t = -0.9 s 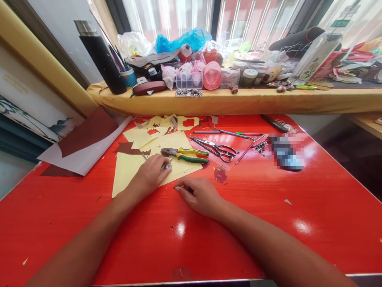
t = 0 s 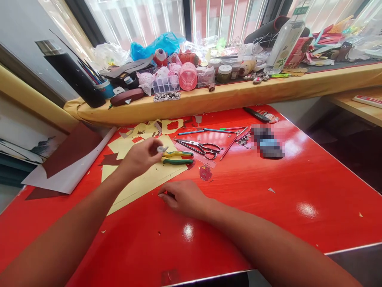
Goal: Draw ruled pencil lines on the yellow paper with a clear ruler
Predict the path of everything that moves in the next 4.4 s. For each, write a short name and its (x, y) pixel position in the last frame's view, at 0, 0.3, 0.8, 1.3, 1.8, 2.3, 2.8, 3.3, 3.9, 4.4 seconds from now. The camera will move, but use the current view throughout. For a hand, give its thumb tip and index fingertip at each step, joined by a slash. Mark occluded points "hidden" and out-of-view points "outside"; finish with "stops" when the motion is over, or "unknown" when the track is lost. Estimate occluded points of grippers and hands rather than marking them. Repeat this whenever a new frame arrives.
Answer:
yellow and green pliers: (176, 158) (176, 158) (176, 158) (176, 158) (176, 159) (191, 160) (167, 163) stops
stack of yellow paper sheets: (138, 180) (138, 180) (138, 180) (138, 180) (138, 180) (138, 180) (138, 180) (138, 180) (138, 180) (141, 172)
small round silver piece: (161, 149) (204, 131) (208, 133) (211, 135) stops
left hand: (164, 152)/(162, 149) (203, 135)/(205, 131) (215, 138)/(212, 134) (197, 135)/(197, 132) (172, 165)/(174, 154) (189, 163)/(195, 153) (157, 160)/(160, 160) (145, 162)/(144, 165) (211, 138)/(209, 132) (168, 166)/(171, 160)

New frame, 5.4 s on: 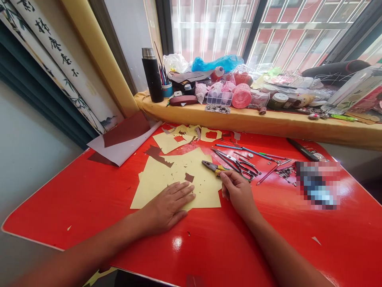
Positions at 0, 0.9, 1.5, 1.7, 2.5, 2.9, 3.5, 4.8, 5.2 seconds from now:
stack of yellow paper sheets: (178, 182) (180, 190) stops
yellow paper scrap with cutouts: (170, 141) (170, 140) (160, 117) (170, 125) (181, 130) (181, 132) (177, 132) stops
jagged brown paper scrap: (156, 154) (156, 154) (156, 154) (156, 154) (156, 154) (156, 154) (156, 154) (160, 158) (166, 128)
left hand: (186, 212)/(199, 195) (170, 148)/(169, 145) (154, 109)/(153, 107) (156, 124)/(161, 122) (176, 142)/(176, 137) (169, 140)/(174, 136) (189, 188)/(194, 180) (163, 156)/(158, 157) (169, 120)/(166, 121)
right hand: (220, 171)/(217, 177) (210, 183)/(208, 186) stops

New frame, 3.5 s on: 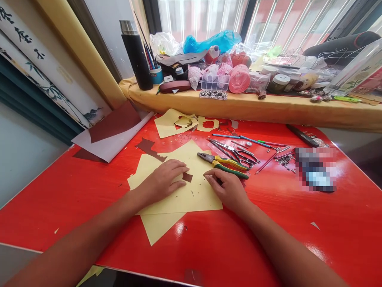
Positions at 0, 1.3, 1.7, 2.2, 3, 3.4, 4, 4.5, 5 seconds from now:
stack of yellow paper sheets: (177, 190) (177, 190) (177, 190) (177, 190) (177, 190) (177, 190) (176, 186) (169, 192) (224, 241)
jagged brown paper scrap: (148, 147) (153, 151) (158, 118) (183, 129) stops
small square brown scrap: (187, 177) (187, 177) (187, 177) (196, 184) hidden hidden hidden hidden hidden
left hand: (185, 181)/(191, 173) (157, 149)/(151, 151) (160, 109)/(157, 110) (193, 190)/(192, 187) (193, 195)/(193, 197) outside (176, 164)/(172, 154) (167, 170)/(162, 168) outside/(214, 268)
right hand: (207, 176)/(204, 179) (207, 177)/(204, 181) (206, 177)/(203, 180) (206, 178)/(203, 180) (206, 178)/(203, 180) (206, 178)/(203, 181) (210, 172)/(206, 172) (214, 165)/(212, 162) unknown

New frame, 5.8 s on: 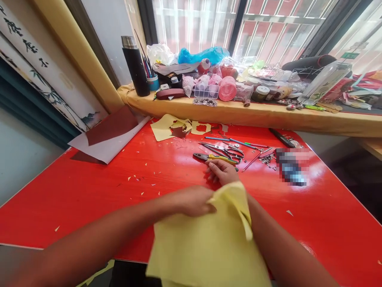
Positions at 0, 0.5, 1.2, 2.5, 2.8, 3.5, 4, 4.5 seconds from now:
stack of yellow paper sheets: (206, 243) (208, 249) (160, 205) (188, 173) (194, 166) (186, 165) (189, 162) (188, 168)
left hand: (213, 212)/(214, 210) outside (182, 170)/(172, 170) (152, 165)/(150, 153) (160, 160)/(159, 156) (149, 161)/(149, 155) (150, 161)/(152, 155) (156, 169)/(159, 165)
right hand: (208, 163)/(206, 164) (205, 167)/(204, 168) (204, 166)/(202, 166) (223, 176)/(221, 180) (223, 170)/(218, 171) (222, 174)/(218, 170) (220, 173)/(216, 169) (215, 187)/(214, 188)

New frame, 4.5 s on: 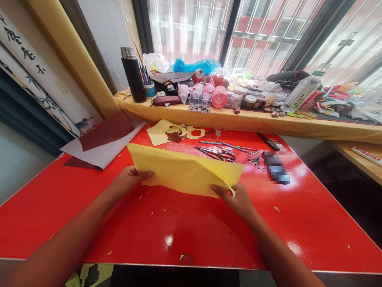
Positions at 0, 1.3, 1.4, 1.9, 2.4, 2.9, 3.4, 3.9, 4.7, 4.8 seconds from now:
stack of yellow paper sheets: (185, 171) (230, 133) (232, 129) (241, 128) (236, 135) (196, 185) (188, 202) (185, 202) (184, 209) (183, 207)
left hand: (154, 172)/(156, 169) (228, 229)/(226, 213) (215, 222)/(213, 200) (218, 197)/(211, 179) outside (157, 170)/(169, 181) (161, 198)/(160, 199) (162, 186)/(146, 194) (152, 193)/(137, 199) (151, 191)/(138, 196)
right hand: (209, 188)/(209, 189) (244, 170)/(240, 168) (242, 172)/(238, 170) (248, 163)/(244, 164) (248, 171)/(243, 172) (222, 195)/(215, 199) (221, 193)/(224, 204) (219, 185)/(222, 195) (219, 179)/(224, 188) (219, 179)/(224, 188)

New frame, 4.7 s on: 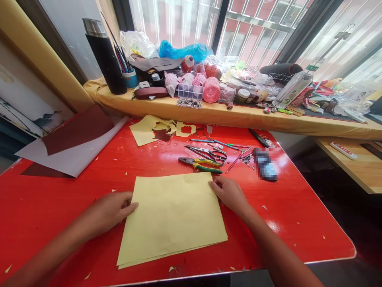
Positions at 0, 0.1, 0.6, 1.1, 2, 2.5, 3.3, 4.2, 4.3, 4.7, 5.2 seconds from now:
yellow and green pliers: (199, 164) (199, 164) (199, 164) (199, 164) (186, 159) (161, 149) (168, 150) stops
pink pencil: (235, 162) (235, 162) (235, 162) (235, 162) (235, 162) (235, 162) (233, 164) (245, 167) (247, 167) (255, 169) (239, 174)
clear plastic ruler: hidden hidden hidden hidden hidden hidden (204, 162) (207, 168) (208, 169) (208, 170) (208, 156)
left hand: (138, 202)/(120, 210) (136, 200)/(121, 206) (178, 201)/(186, 196) (179, 202)/(186, 196) (179, 202)/(185, 196) (178, 200)/(185, 195) (177, 202)/(185, 195) (199, 161)/(203, 161) (201, 163)/(203, 164) (200, 164)/(201, 164) (206, 159)/(203, 159)
right hand: (211, 181)/(216, 191) (211, 181)/(216, 191) (212, 181)/(216, 190) (206, 173)/(210, 159) (192, 170)/(198, 162) (164, 160)/(172, 153) (233, 164)/(227, 161) (230, 170)/(223, 169) (229, 168)/(224, 167) (252, 167)/(254, 166) (242, 179)/(242, 179)

